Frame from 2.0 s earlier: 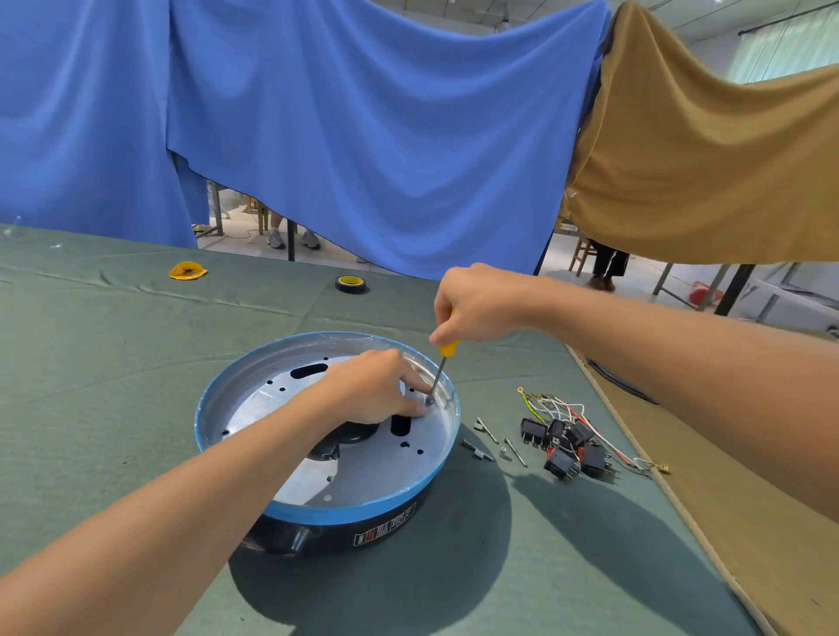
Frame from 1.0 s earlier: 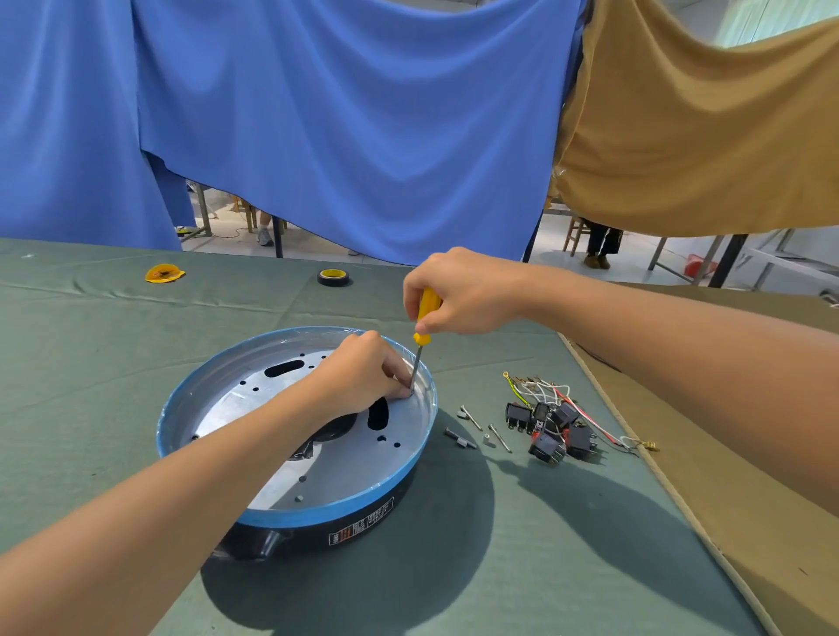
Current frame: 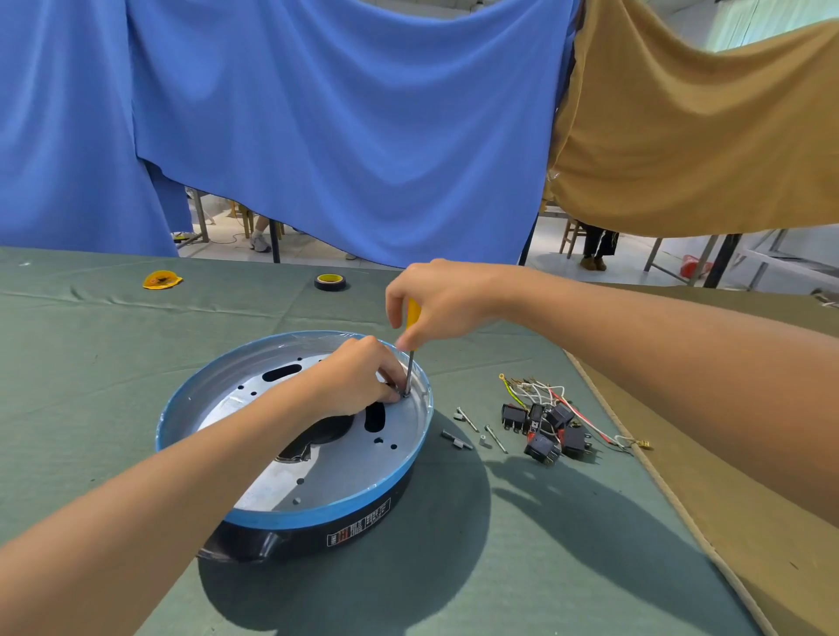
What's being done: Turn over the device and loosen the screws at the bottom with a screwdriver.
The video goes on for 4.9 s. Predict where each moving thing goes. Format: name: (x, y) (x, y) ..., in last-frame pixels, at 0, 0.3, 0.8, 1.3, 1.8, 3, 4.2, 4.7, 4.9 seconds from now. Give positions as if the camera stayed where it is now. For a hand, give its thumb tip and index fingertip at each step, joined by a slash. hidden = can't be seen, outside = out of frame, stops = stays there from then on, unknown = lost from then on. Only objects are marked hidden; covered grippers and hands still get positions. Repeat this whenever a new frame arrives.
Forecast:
yellow-handled screwdriver: (413, 341) (415, 341) (410, 339) (408, 339) (413, 340) (453, 293) (434, 367) stops
left hand: (397, 392)/(408, 392) (401, 390)/(408, 390) (403, 392)/(407, 391) (403, 393)/(410, 387) (400, 395)/(411, 389) (409, 385)/(414, 385) stops
right hand: (391, 341)/(402, 327) (404, 338)/(409, 331) (396, 329)/(400, 319) (394, 335)/(399, 320) (391, 332)/(423, 325) (438, 282)/(450, 277) (436, 384)/(439, 383) stops

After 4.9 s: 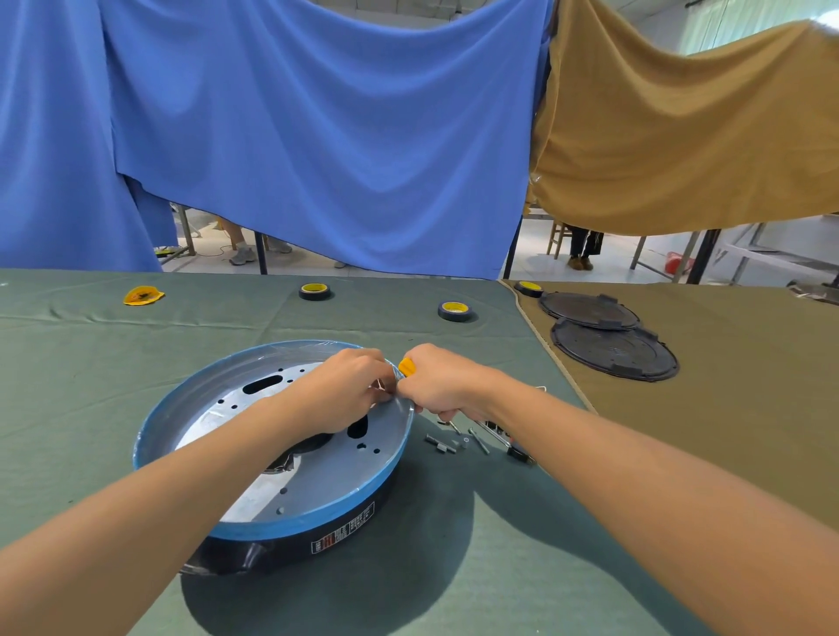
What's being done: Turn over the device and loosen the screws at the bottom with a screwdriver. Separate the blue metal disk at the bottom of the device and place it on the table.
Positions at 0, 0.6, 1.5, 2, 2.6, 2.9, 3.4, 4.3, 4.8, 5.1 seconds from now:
yellow-handled screwdriver: (414, 372) (413, 373) (411, 373) (442, 352) (437, 395) (414, 383) (463, 359) (528, 386) (508, 389) (497, 370)
blue metal disk: (275, 437) (275, 437) (275, 437) (275, 437) (279, 435) (280, 433) (326, 345) (438, 330) (423, 343) (416, 334)
black plastic ring housing: (285, 500) (285, 500) (285, 500) (285, 500) (285, 500) (285, 500) (285, 500) (261, 417) (243, 393) (238, 384)
left hand: (390, 385)/(397, 386) (387, 389)/(396, 390) (390, 377)/(392, 378) (396, 331)/(396, 334) (415, 405)/(361, 384) (405, 421)/(341, 414) (387, 377)/(336, 366) (352, 412)/(326, 409) (295, 416)/(282, 409) (295, 409)/(280, 407)
right hand: (411, 389)/(414, 391) (415, 390)/(419, 390) (412, 387)/(415, 389) (401, 362)/(397, 354) (435, 412)/(436, 417) (392, 409)/(409, 413) (447, 335)/(439, 344) (514, 352)/(507, 356) (494, 361)/(492, 361) (481, 343)/(481, 346)

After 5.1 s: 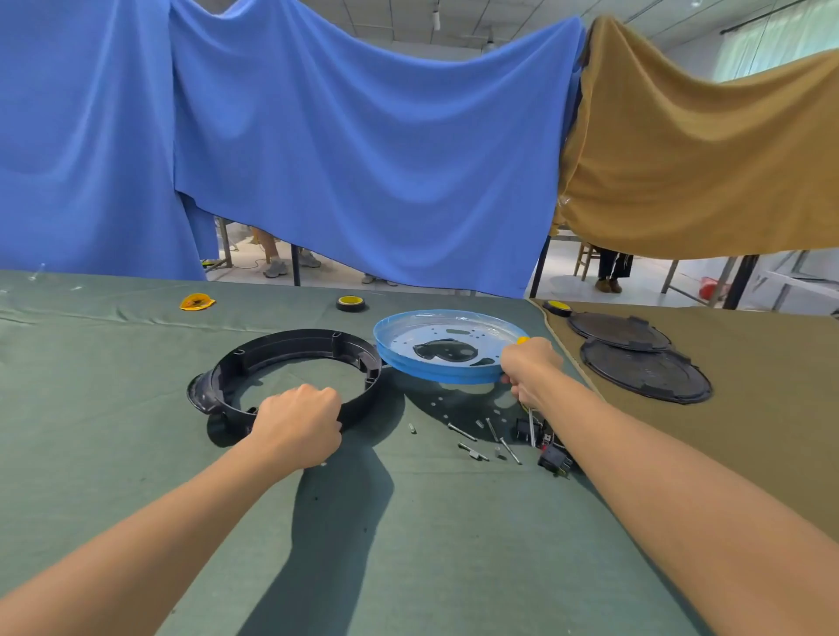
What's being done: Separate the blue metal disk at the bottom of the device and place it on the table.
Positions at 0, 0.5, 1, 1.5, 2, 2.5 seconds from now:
yellow-handled screwdriver: (527, 384) (514, 351) (411, 407) (448, 392) (476, 401) (427, 455)
black plastic ring housing: (292, 382) (291, 381) (290, 385) (273, 393) (268, 400) (281, 401)
left hand: (337, 410)/(323, 408) (353, 409)/(351, 399) (348, 411)/(352, 398) (334, 416)/(335, 408) (337, 420)/(339, 414) (368, 417)/(359, 411)
right hand: (512, 357)/(512, 360) (508, 360)/(518, 358) (399, 416)/(415, 413) (450, 404)/(449, 406) (467, 413)/(478, 412) (422, 455)/(436, 451)

